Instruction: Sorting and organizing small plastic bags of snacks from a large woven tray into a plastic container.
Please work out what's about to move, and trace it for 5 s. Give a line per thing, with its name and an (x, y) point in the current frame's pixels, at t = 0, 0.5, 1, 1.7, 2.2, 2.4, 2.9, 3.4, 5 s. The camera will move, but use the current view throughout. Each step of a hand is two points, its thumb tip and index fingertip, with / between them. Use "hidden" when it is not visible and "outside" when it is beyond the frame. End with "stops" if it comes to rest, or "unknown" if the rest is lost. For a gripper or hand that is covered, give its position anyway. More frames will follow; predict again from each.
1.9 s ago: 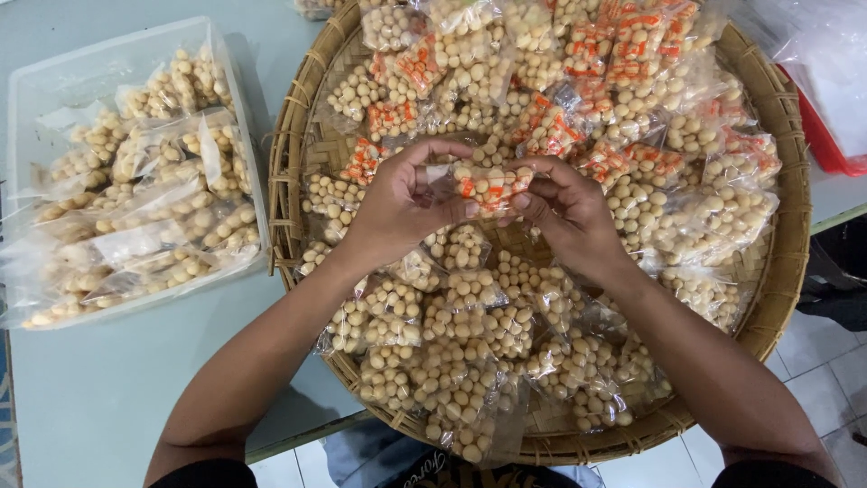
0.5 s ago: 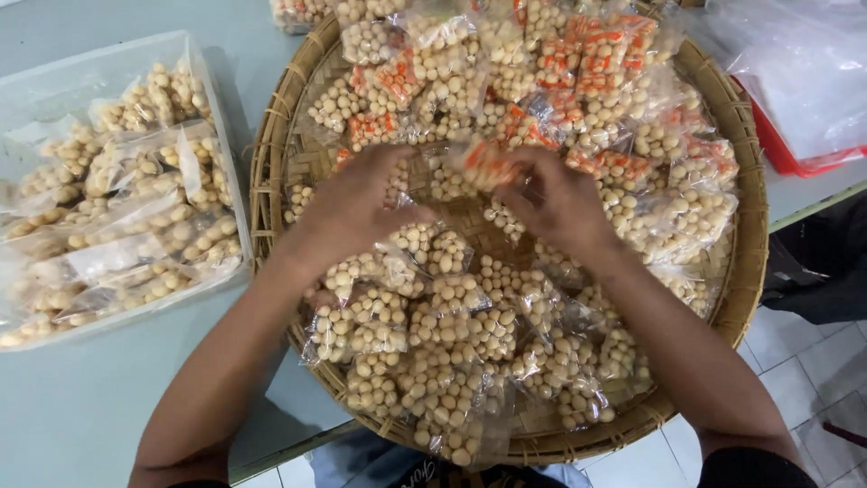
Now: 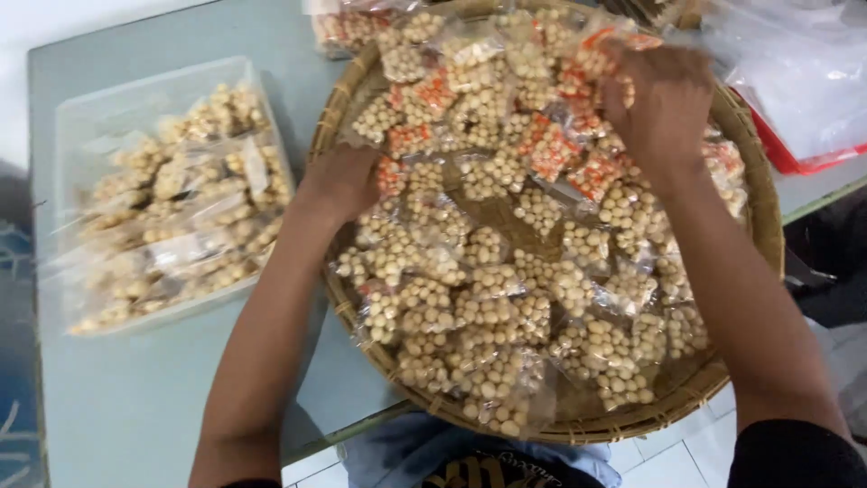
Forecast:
orange-printed snack bag: (596, 52) (574, 74) stops
clear snack bag: hidden hidden hidden (510, 192) (504, 195) (506, 194) (508, 190) (507, 188) (48, 84)
left hand: (385, 189)/(378, 168) (385, 221)/(356, 206) (367, 207)/(371, 214) (500, 203)/(516, 169) (501, 210)/(499, 183) (507, 211)/(500, 174) (507, 201)/(502, 172) (503, 210)/(502, 167) (27, 113)/(14, 113)
right hand: (625, 69)/(602, 49) (547, 114)/(562, 64) (530, 188)/(518, 158) (528, 199)/(517, 175) (516, 216)/(521, 165) (519, 219)/(515, 185) (517, 218)/(521, 164) (528, 202)/(524, 164) (537, 212)/(530, 165)

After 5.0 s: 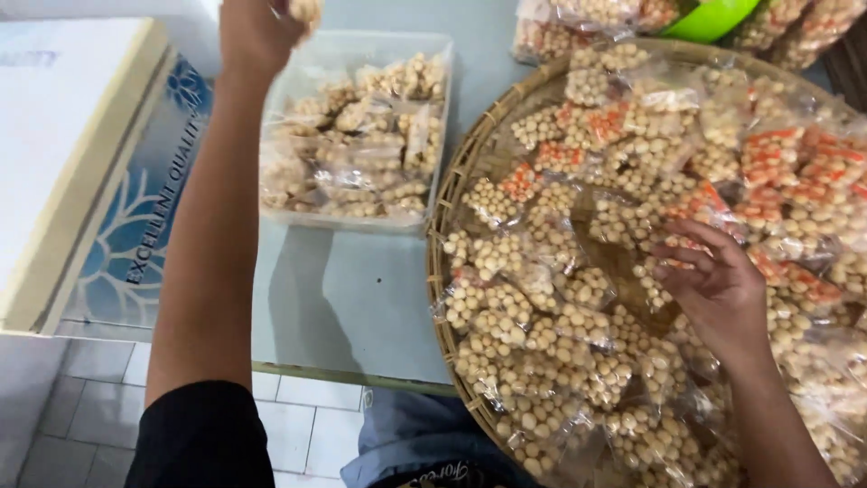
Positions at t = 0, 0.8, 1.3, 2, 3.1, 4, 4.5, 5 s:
clear snack bag: (305, 14) (314, 59) (318, 83) stops
orange-printed snack bag: hidden hidden (674, 254) (619, 264) (631, 253) (621, 262) (627, 262) (780, 151)
left hand: (282, 31)/(276, 27) (466, 123)/(474, 87) (552, 264)/(540, 250) (600, 273)/(633, 225) (596, 273)/(641, 224) (596, 287)/(633, 228) (604, 304)/(646, 216) (578, 269)/(594, 227)
right hand: (660, 275)/(675, 226) (692, 255)/(710, 227) (667, 287)/(686, 235) (614, 287)/(624, 250) (636, 278)/(659, 235) (627, 289)/(633, 256) (634, 281)/(647, 246) (819, 156)/(834, 130)

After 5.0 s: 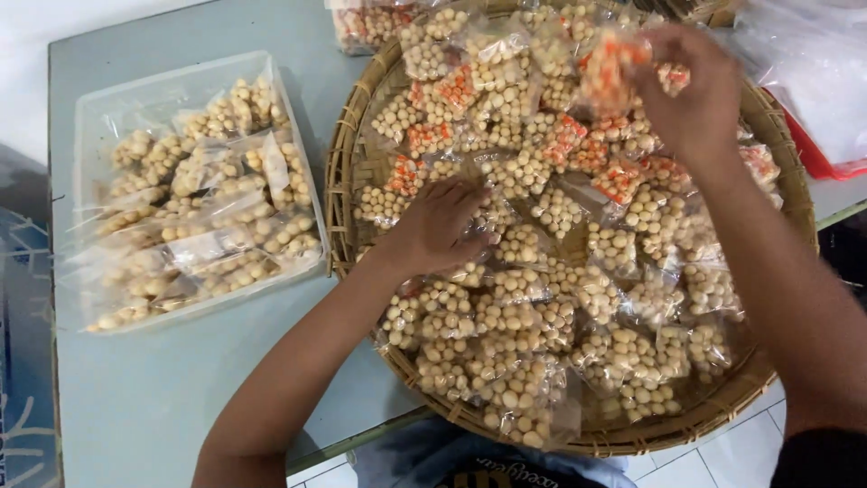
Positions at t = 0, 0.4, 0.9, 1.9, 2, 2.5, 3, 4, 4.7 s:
orange-printed snack bag: (610, 68) (563, 37) (568, 57) stops
clear snack bag: (493, 217) (493, 217) (491, 200) (517, 196) (517, 198) (509, 200) (523, 202) (531, 200) (523, 192)
left hand: (493, 237)/(489, 191) (481, 226)/(484, 188) (470, 219)/(480, 194) (503, 223)/(501, 187) (511, 227)/(500, 199) (511, 217)/(498, 201) (498, 211)/(494, 215) (495, 193)/(497, 193) (483, 186)/(487, 186)
right hand: (637, 61)/(640, 35) (572, 37)/(567, 32) (589, 124)/(583, 117) (532, 209)/(526, 220) (529, 210)/(522, 209) (531, 217)/(518, 209) (551, 205)/(556, 204) (562, 191)/(573, 169) (555, 194)/(565, 175)

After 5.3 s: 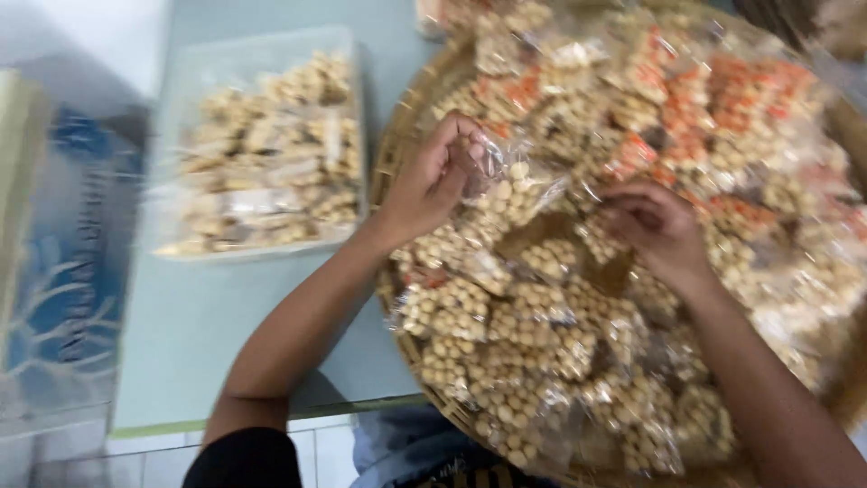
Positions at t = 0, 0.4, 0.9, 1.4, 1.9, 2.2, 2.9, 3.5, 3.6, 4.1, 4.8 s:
clear snack bag: (515, 190) (236, 47) (239, 81) (241, 112) stops
orange-printed snack bag: hidden (486, 220) (486, 220) (498, 207) (544, 207) (562, 235) (579, 236) (568, 232) (570, 235) (572, 232) (574, 223)
left hand: (471, 148)/(485, 146) (168, 39)/(179, 53) (217, 105)/(184, 74) (505, 244)/(495, 197) (538, 218)/(520, 206) (545, 243)/(535, 240) (550, 238)/(566, 234) (553, 254)/(569, 194) (554, 248)/(567, 214) (563, 252)/(577, 192) (561, 226)/(567, 181)
right hand: (605, 217)/(604, 188) (635, 202)/(627, 195) (642, 206)/(638, 197) (632, 210)/(628, 199) (594, 237)/(582, 214) (583, 244)/(568, 206) (596, 220)/(587, 201) (579, 246)/(587, 198) (574, 251)/(580, 207) (583, 245)/(585, 235) (601, 236)/(589, 197)

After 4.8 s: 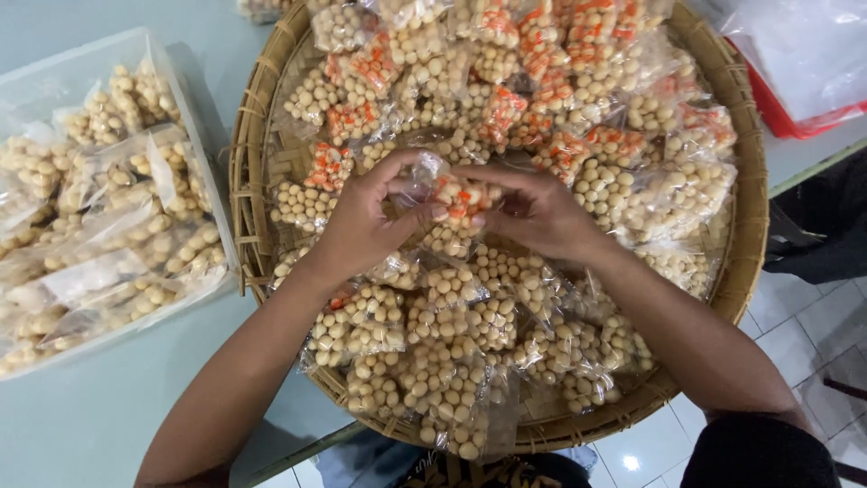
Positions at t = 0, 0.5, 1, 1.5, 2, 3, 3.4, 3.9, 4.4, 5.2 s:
orange-printed snack bag: (459, 197) (731, 31) (697, 71) stops
orange-printed snack bag: (561, 155) (561, 155) (561, 155) (546, 163) (528, 167) (458, 197) (442, 182) (282, 74) (301, 46) (297, 54)
orange-printed snack bag: (501, 115) (501, 115) (501, 115) (501, 115) (501, 115) (501, 115) (501, 115) (501, 115) (501, 115) (489, 129)
left hand: (443, 207)/(436, 156) (439, 225)/(445, 188) (433, 230)/(443, 198) (430, 231)/(437, 200) (437, 223)/(440, 181) (425, 196)/(411, 127) (405, 182)/(402, 169) (257, 83)/(249, 89) (289, 67)/(291, 77) (362, 208)/(363, 166)
right hand: (490, 202)/(465, 166) (768, 50)/(767, 15) (736, 59)/(723, 41) (525, 183)/(525, 141) (505, 194)/(509, 157) (453, 217)/(454, 150) (465, 197)/(467, 151) (524, 146)/(527, 120) (546, 133)/(543, 122) (482, 133)/(464, 111)

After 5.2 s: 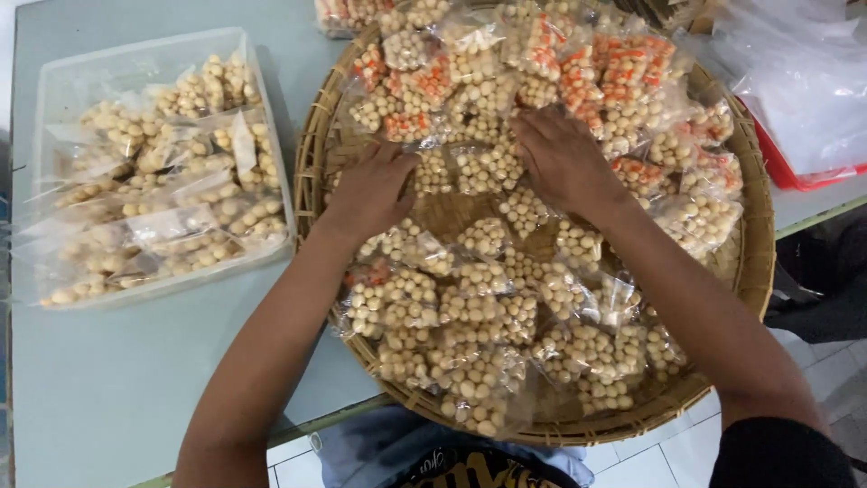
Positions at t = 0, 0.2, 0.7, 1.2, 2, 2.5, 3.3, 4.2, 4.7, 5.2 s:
orange-printed snack bag: (531, 145) (528, 148) (521, 155) (534, 155) (435, 123) (344, 93) (343, 127) (345, 107) stops
orange-printed snack bag: (405, 89) (405, 89) (405, 89) (405, 89) (405, 89) hidden hidden (377, 114) (408, 101) (412, 117)
left hand: (411, 200)/(417, 164) (408, 204)/(417, 164) (410, 202)/(416, 165) (411, 197)/(417, 164) (411, 194)/(387, 132) (413, 191)/(404, 172) (409, 189)/(403, 195) (382, 164)/(390, 155) (406, 137)/(377, 119) (394, 130)/(382, 113)
right hand: (525, 149)/(511, 129) (513, 133)/(517, 119) (529, 171)/(517, 142) (562, 172)/(560, 182) (445, 132)/(432, 112) (363, 77)/(348, 74) (353, 150)/(338, 112) (370, 130)/(357, 109) (395, 117)/(402, 100) (482, 194)/(465, 143)

